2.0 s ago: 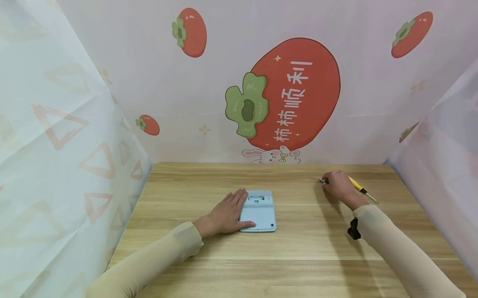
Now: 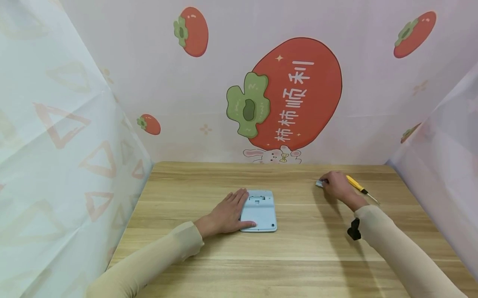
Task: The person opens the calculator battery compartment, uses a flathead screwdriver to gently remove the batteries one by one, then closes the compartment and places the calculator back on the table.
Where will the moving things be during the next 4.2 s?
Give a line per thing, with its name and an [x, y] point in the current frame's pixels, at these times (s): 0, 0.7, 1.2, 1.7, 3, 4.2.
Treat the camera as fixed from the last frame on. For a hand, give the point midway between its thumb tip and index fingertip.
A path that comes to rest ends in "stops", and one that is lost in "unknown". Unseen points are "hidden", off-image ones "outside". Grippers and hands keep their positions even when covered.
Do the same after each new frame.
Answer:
small light blue battery cover: [320, 183] [315, 185] [312, 185] [305, 185] [288, 188] [269, 193]
right hand: [319, 183] [314, 185] [311, 186] [303, 186] [285, 190] [265, 194]

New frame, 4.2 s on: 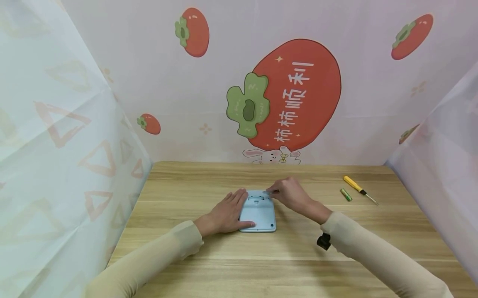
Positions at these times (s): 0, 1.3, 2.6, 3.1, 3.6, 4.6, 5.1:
small light blue battery cover: [268, 193] [254, 194] stops
right hand: [264, 194] [252, 194] stops

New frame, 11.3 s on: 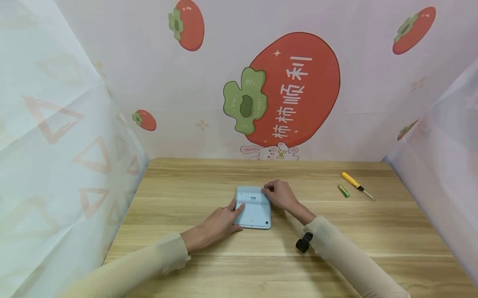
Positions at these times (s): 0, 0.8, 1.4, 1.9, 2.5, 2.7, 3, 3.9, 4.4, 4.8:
light blue calculator: [253, 208] [253, 207] [253, 202] [253, 195] [253, 191] [254, 189] [254, 184] [252, 185] stops
small light blue battery cover: [252, 195] [253, 193] [254, 189] [253, 182] [252, 179] hidden hidden hidden hidden hidden
left hand: [240, 217] [238, 214] [238, 210] [239, 204] [241, 195] [243, 193] [246, 190] [243, 188] stops
right hand: [259, 189] [262, 190] [264, 184] [265, 175] [262, 173] [262, 172] [261, 170] [259, 170] stops

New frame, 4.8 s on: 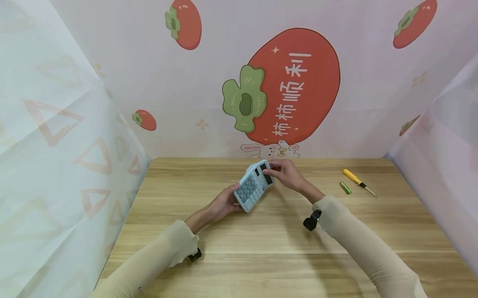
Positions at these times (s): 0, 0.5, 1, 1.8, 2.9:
left hand: [241, 184] [244, 192] [246, 194] [247, 203] unknown
right hand: [259, 172] [259, 173] [258, 173] [250, 175] unknown

